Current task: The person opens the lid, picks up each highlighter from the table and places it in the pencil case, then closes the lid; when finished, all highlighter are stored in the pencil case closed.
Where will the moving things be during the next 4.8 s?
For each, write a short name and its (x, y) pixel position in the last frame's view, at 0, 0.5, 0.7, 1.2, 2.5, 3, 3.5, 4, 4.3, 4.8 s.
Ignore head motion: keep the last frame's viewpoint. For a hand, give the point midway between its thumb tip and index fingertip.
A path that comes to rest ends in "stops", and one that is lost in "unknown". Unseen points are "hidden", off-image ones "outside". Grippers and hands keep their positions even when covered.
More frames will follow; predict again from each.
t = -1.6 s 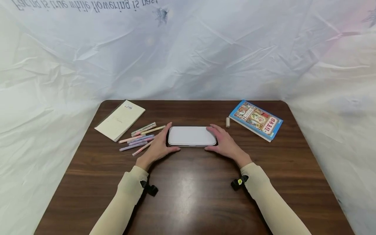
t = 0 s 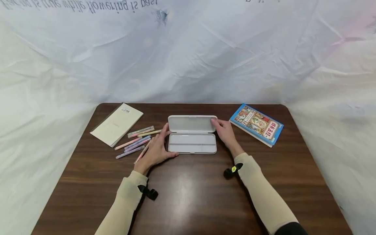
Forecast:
peach highlighter with clear cap: (142, 153) (142, 153) (142, 153) (142, 153) (145, 151) (162, 148) (178, 146) (185, 146) stops
left hand: (174, 139) (175, 140) (175, 140) (174, 140) (137, 163) (153, 156) (167, 150) (175, 148) (176, 148) (173, 146)
right hand: (215, 125) (214, 129) (211, 136) unknown

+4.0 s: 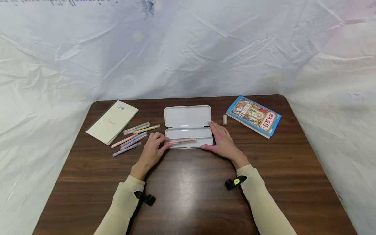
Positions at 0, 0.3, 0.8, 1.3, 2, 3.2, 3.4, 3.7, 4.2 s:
lavender highlighter with gray cap: (127, 149) (127, 149) (127, 149) (127, 149) (127, 149) (127, 149) (130, 148) (134, 147) (144, 145)
left hand: (171, 144) (172, 144) (169, 142) (136, 147) (110, 155) (115, 153) (118, 153) (121, 151) (132, 148)

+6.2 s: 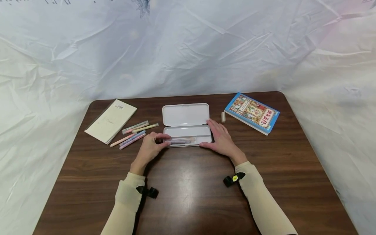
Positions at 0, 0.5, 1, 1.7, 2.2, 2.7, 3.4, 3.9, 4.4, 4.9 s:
purple highlighter with pink cap: (132, 142) (132, 142) (132, 142) (132, 142) (132, 140) (132, 140) (141, 137) (163, 135) (178, 138) (180, 138)
left hand: (171, 141) (169, 141) (154, 138) (117, 147) (119, 146) (119, 147) (128, 143) (152, 138) (165, 139) (168, 139)

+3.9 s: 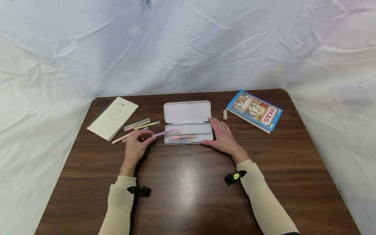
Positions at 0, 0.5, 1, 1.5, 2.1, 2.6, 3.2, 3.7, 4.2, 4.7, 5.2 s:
purple highlighter with pink cap: (164, 133) (179, 136) stops
left hand: (153, 135) (166, 136) (170, 137) (170, 136) (152, 133) (114, 142) (113, 140) (113, 139) (113, 139) (112, 138) (115, 135)

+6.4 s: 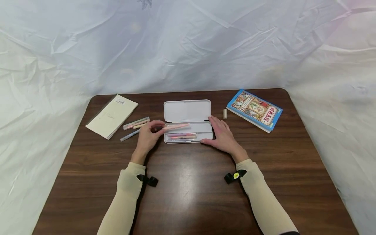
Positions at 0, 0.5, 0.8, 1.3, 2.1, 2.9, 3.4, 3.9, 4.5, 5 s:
peach highlighter with pink cap: (175, 127) (182, 128) stops
left hand: (166, 127) (172, 128) (173, 128) (173, 128) (137, 127) (124, 137) stops

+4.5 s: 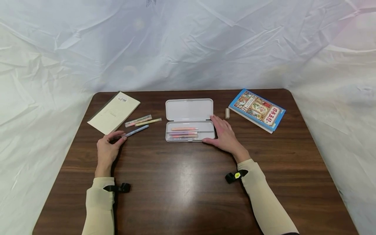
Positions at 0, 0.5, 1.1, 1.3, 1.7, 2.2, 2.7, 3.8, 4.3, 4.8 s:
blue highlighter: (136, 131) (138, 128) (164, 126) (171, 125) (182, 125) (185, 125) stops
left hand: (123, 134) (124, 133) (152, 128) (159, 126) (170, 126) (174, 125) (174, 125) (133, 125) (136, 125) (137, 126)

